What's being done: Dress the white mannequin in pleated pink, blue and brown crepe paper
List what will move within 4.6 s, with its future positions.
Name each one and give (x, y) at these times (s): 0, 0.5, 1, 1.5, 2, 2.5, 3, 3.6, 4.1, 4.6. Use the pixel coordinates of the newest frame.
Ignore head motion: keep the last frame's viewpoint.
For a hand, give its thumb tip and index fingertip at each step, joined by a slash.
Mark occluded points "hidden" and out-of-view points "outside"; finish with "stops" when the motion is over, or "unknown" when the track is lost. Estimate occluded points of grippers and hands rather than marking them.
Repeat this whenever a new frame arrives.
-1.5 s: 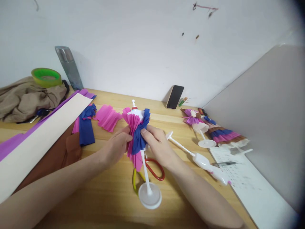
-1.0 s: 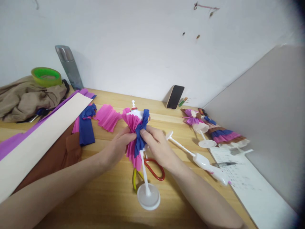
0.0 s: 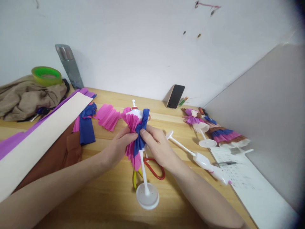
left hand: (141, 134)/(146, 128) (140, 134)/(143, 131) (142, 135)/(144, 131) (144, 137)/(144, 133) (139, 138)/(144, 136) (142, 135)/(147, 135) (138, 132)/(146, 133) (140, 130)/(145, 134) (146, 134)/(144, 144) (144, 134)/(145, 140)
right hand: (139, 129)/(142, 141) (139, 129)/(142, 141) (139, 129)/(141, 141) (137, 133)/(139, 142) (140, 134)/(141, 143) (137, 133)/(140, 142) (138, 130)/(141, 141) (139, 132)/(142, 141) (141, 135)/(146, 142) (142, 133)/(150, 146)

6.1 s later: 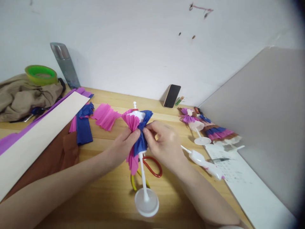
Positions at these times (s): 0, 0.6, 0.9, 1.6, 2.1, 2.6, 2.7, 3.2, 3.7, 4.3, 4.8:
white mannequin dressed in pink and blue pleated crepe paper: (138, 140) (137, 139) (136, 137) (125, 134) (127, 139) (128, 138) (128, 137) (128, 131) (131, 134) stops
left hand: (141, 130)/(143, 134) (141, 128)/(149, 129) (136, 127)/(147, 131) (123, 122)/(130, 134) (125, 128)/(136, 143) (125, 128)/(139, 141) (126, 126)/(141, 138) (127, 120)/(142, 124) (129, 123)/(143, 130) (128, 123)/(142, 132) (130, 123)/(143, 134)
right hand: (146, 129)/(146, 137) (137, 128)/(146, 135) (138, 126)/(146, 133) (162, 109)/(159, 123) (151, 121)/(153, 124) (155, 125)/(157, 115) (159, 118)/(162, 118) (143, 124)/(142, 128) (142, 121)/(147, 129) (146, 116)/(144, 131) (144, 119)/(148, 129)

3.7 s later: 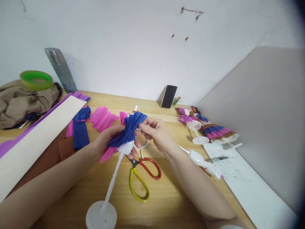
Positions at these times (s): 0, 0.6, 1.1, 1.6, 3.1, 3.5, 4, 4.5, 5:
white mannequin dressed in pink and blue pleated crepe paper: (127, 137) (126, 137) (127, 137) (127, 137) (111, 122) (115, 129) (120, 139) (126, 146) (128, 127)
left hand: (125, 126)/(139, 133) (124, 126)/(139, 135) (126, 126)/(140, 137) (130, 129)/(137, 136) (116, 112)/(122, 120) (124, 122)/(125, 133) (130, 134)/(128, 138) (135, 143)/(129, 148) (128, 137)/(116, 145)
right hand: (137, 124)/(143, 131) (141, 119)/(140, 133) (139, 121)/(144, 132) (131, 130)/(140, 137) (132, 142)/(137, 146) (144, 143)/(144, 147) (143, 143)/(144, 146) (150, 118)/(146, 116) (160, 115)/(156, 112)

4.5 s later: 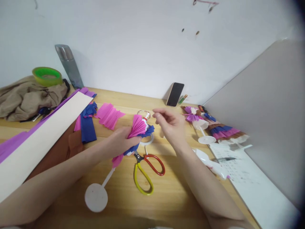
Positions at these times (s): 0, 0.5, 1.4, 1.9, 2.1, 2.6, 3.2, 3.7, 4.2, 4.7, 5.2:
white mannequin dressed in pink and blue pleated crepe paper: (132, 141) (135, 122) (124, 123) (134, 135) stops
left hand: (141, 138)/(135, 143) (135, 132)/(124, 139) (131, 114)/(129, 120) (140, 122)/(144, 124) (140, 119)/(144, 128) (131, 116)/(128, 133) (126, 118)/(122, 125) (125, 117)/(122, 125) (132, 126)/(127, 134) (130, 126)/(129, 133) (130, 123)/(129, 131)
right hand: (156, 114)/(152, 113) (167, 112)/(164, 108) (143, 119)/(136, 122) (137, 125)/(135, 136) (133, 129)/(133, 133) (133, 129)/(136, 134) (133, 130)/(136, 134) (133, 130)/(135, 135) (136, 128)/(138, 132) stops

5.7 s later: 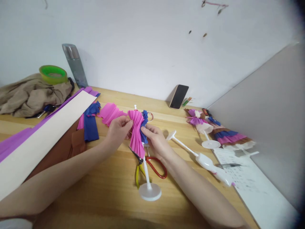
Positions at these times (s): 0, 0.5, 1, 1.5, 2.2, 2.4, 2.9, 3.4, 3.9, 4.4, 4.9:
white mannequin dressed in pink and blue pleated crepe paper: (139, 133) (148, 128) (152, 123) (152, 122) (151, 120) (151, 121) (147, 125) (147, 123) (147, 125) (146, 128) (145, 123)
left hand: (133, 122)/(131, 127) (133, 125)/(132, 140) (144, 139)/(147, 140) (145, 140)/(150, 129) (150, 137)/(151, 133) (149, 127)/(152, 128) (142, 124)/(138, 136) (141, 125)/(135, 139) (143, 120)/(139, 133) (140, 115)/(135, 131) (128, 107)/(129, 114)
right hand: (139, 127)/(139, 131) (146, 140)/(144, 135) (148, 135)/(146, 131) (146, 136)/(145, 132) (146, 132)/(143, 131) (149, 128)/(146, 126) (145, 128)/(144, 128) (143, 129)/(143, 134) (147, 125)/(144, 126) (147, 123)/(144, 125) (147, 118)/(146, 123)

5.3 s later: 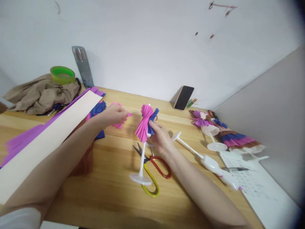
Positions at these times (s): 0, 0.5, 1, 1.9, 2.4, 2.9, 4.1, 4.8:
white mannequin dressed in pink and blue pleated crepe paper: (146, 126) (145, 128) (140, 131) (156, 130) (159, 127) (159, 128) (168, 149) (169, 143)
left hand: (132, 114)/(128, 116) (151, 121)/(152, 130) (147, 126)/(145, 130) (151, 141)/(146, 148) unknown
right hand: (149, 120)/(149, 125) (146, 123)/(145, 127) (141, 127)/(141, 133) (158, 137)/(151, 147) (157, 135)/(148, 138) (159, 139)/(161, 130) (189, 124)/(186, 125) (197, 116)/(189, 113)

